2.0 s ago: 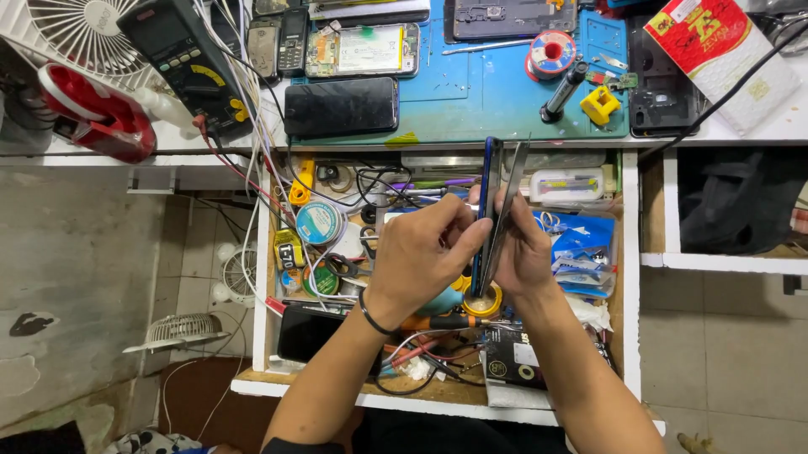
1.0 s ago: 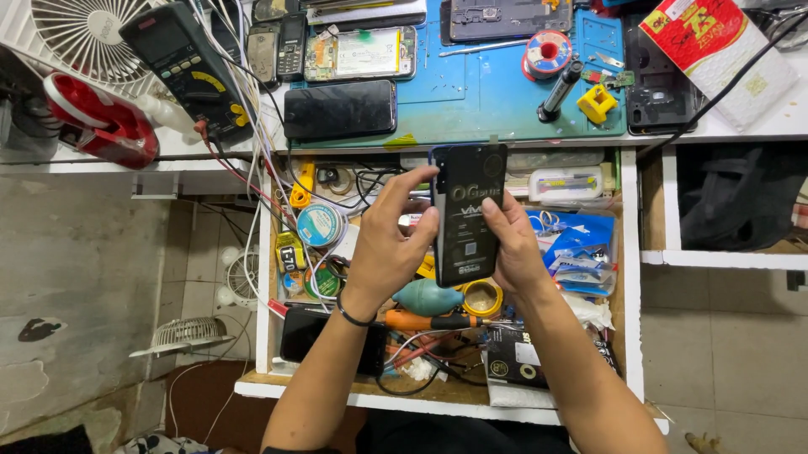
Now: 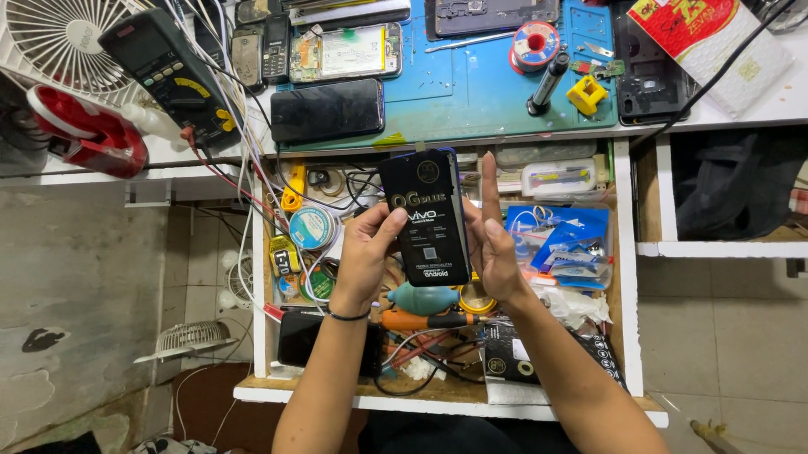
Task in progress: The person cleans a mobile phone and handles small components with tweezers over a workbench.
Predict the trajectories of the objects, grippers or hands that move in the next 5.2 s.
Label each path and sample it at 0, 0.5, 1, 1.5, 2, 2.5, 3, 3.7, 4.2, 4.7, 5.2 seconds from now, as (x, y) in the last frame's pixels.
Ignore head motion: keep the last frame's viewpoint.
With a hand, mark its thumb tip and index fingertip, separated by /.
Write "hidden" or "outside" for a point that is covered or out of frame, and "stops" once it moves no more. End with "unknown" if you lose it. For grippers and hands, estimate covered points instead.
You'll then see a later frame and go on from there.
blue phone with loose black Vivo screen: (427, 218) (426, 214) (470, 215) (469, 225) (465, 226) (464, 228) (461, 231) (455, 239) (440, 258) (457, 232) (474, 207)
left hand: (399, 212)/(406, 221) (406, 206)/(412, 214) (434, 221)/(422, 164) (434, 221)/(429, 144) (430, 214)/(432, 147) (431, 212)/(433, 153) (418, 208)/(422, 170) (405, 198)/(413, 176) (388, 210)/(394, 197) (393, 230)/(401, 211) (441, 246)/(441, 217)
right hand: (490, 227)/(487, 160) (461, 226)/(452, 173) (482, 193)/(469, 194) (485, 202)/(476, 204) (481, 208)/(471, 207) (480, 207)/(472, 210) (475, 214)/(469, 216) (464, 221)/(456, 224) (444, 242)/(439, 248) (463, 211)/(453, 215) (485, 186)/(477, 190)

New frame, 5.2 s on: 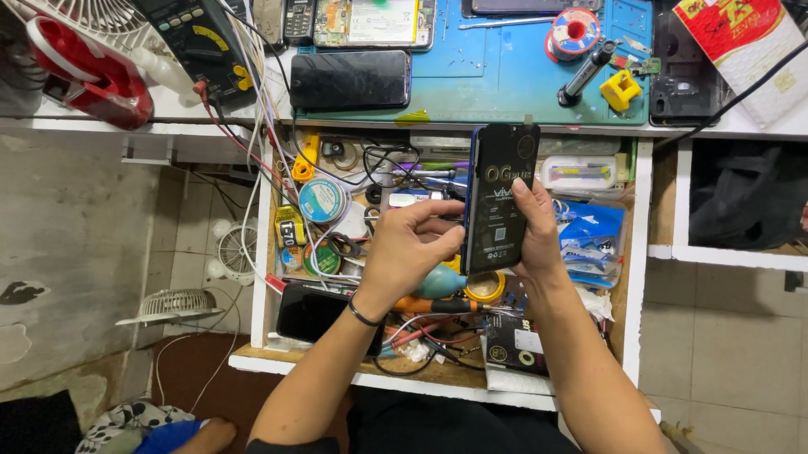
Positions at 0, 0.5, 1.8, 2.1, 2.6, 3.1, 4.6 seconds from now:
blue phone with loose black Vivo screen: (500, 198) (506, 192) (485, 213) (483, 213) (478, 214) (472, 228) (468, 241)
left hand: (464, 234)/(465, 204) (466, 233)/(476, 194) (446, 169)/(458, 136) (446, 170)/(455, 138) (437, 166)/(448, 146) (422, 184)/(432, 171) (450, 271)/(443, 265)
right hand: (514, 177)/(504, 180) (519, 173)/(508, 176) (495, 191)/(488, 193) (494, 192)/(485, 195) (487, 193)/(478, 196) (478, 210)/(470, 215) (458, 261)/(467, 263)

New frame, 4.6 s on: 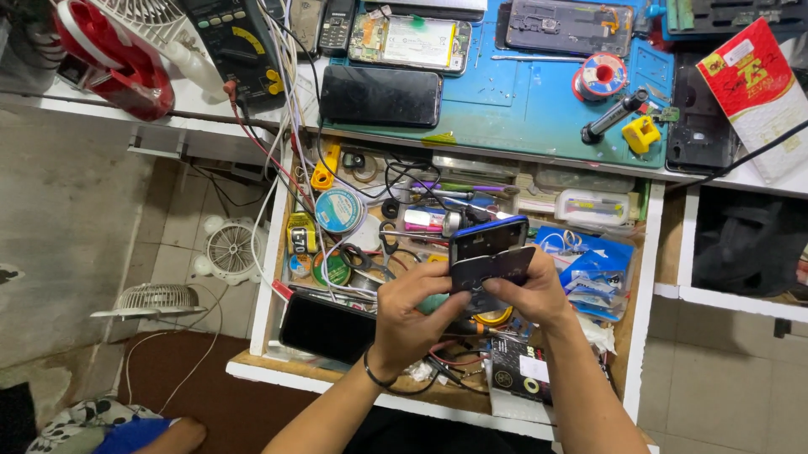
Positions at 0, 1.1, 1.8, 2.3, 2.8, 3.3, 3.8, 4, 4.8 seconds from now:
blue phone with loose black Vivo screen: (490, 262) (569, 228) (600, 208) (588, 211) (549, 235) (493, 272) (507, 265) stops
left hand: (472, 290)/(467, 285) (411, 200)/(424, 209) (395, 187)/(416, 178) (426, 251)/(426, 253) (414, 260)/(413, 249) (405, 264)/(414, 263) (401, 266)/(428, 263) (404, 267)/(414, 274) (419, 270)/(420, 254)
right hand: (476, 280)/(484, 284) (582, 212)/(576, 212) (623, 195)/(608, 177) (606, 197)/(591, 181) (554, 225)/(550, 223) (480, 286)/(488, 296) (497, 267)/(505, 278) stops

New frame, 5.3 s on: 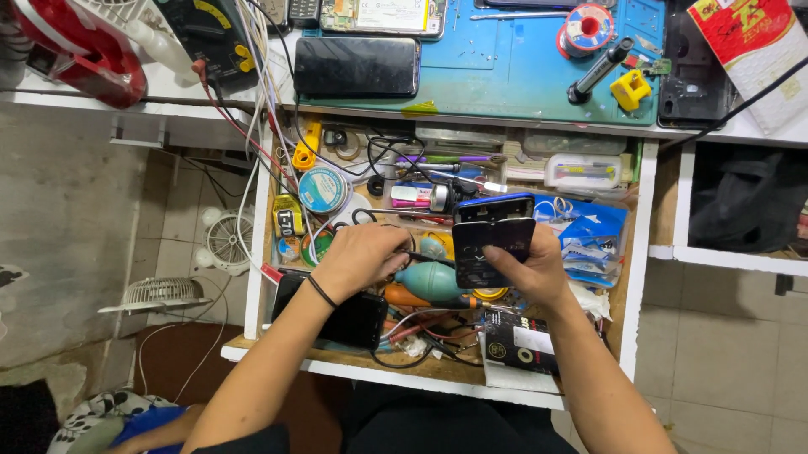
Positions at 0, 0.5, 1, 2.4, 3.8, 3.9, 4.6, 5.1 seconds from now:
blue phone with loose black Vivo screen: (492, 242) (488, 251) (498, 244) (489, 251) (473, 265) (472, 263) (497, 233) (547, 221)
black tweezers: (419, 257) (352, 216) (339, 168) (401, 244) (395, 238) (393, 228) (440, 219) (422, 222)
left hand: (400, 258)/(399, 246) (330, 175)/(330, 148) (361, 202)/(352, 134) (455, 235)/(457, 224) (436, 222)/(447, 214) (436, 218)/(444, 210) (476, 230)/(471, 225) (430, 227)/(418, 234)
right hand: (483, 246)/(492, 257) (477, 257)/(482, 260) (492, 246)/(497, 257) (473, 257)/(479, 262) (468, 258)/(479, 277) (468, 256)/(474, 275) (513, 206)/(497, 214) (578, 199)/(544, 197)

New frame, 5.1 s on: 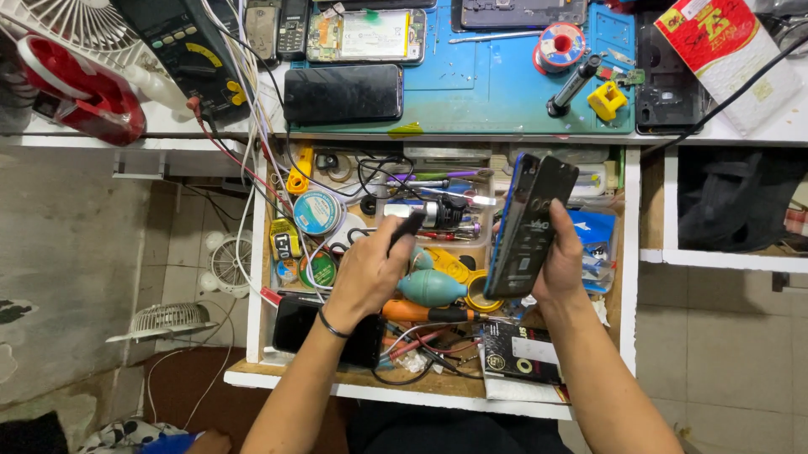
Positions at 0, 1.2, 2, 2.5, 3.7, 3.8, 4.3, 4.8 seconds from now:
blue phone with loose black Vivo screen: (529, 226) (507, 213) (474, 211) (475, 212) (524, 216) (523, 215) (514, 226) (491, 235)
black tweezers: (404, 233) (402, 274) stops
left hand: (414, 237)/(406, 245) (499, 267)/(466, 194) (484, 279)/(425, 191) (484, 278)/(422, 193) (520, 258)/(497, 215) (517, 259)/(490, 213) (516, 270)/(465, 222) (486, 300)/(437, 203)
right hand: (557, 202)/(524, 203) (522, 214)/(506, 193) (502, 243)/(545, 177) (500, 246)/(524, 185) (537, 221)/(572, 176) (533, 224)/(578, 174) (514, 240)/(506, 205) (549, 225)/(534, 186)

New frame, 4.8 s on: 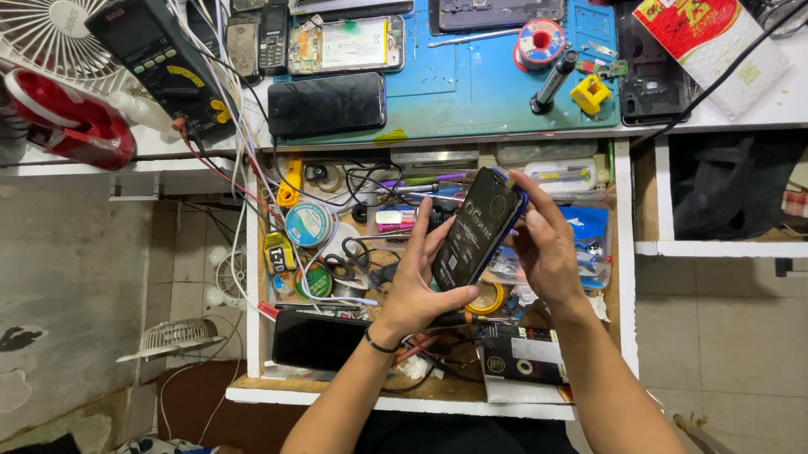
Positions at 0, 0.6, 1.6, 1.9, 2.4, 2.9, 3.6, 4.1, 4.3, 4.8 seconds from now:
blue phone with loose black Vivo screen: (478, 230) (474, 228) (471, 219) (469, 217) (469, 215) (470, 212) (469, 209) (461, 207) stops
left hand: (476, 294)/(423, 200) (479, 291)/(443, 209) (474, 270)/(435, 196) (474, 269)/(432, 196) (471, 265)/(430, 195) (473, 265)/(430, 192) (472, 260)/(428, 189) (466, 256)/(421, 190) stops
right hand: (535, 216)/(519, 178) (528, 215)/(517, 179) (507, 223)/(513, 173) (503, 222)/(511, 172) (493, 227)/(499, 180) (498, 222)/(502, 180) (489, 227)/(497, 174) (481, 231)/(490, 171) (479, 237)/(489, 174) (473, 242)/(475, 185)

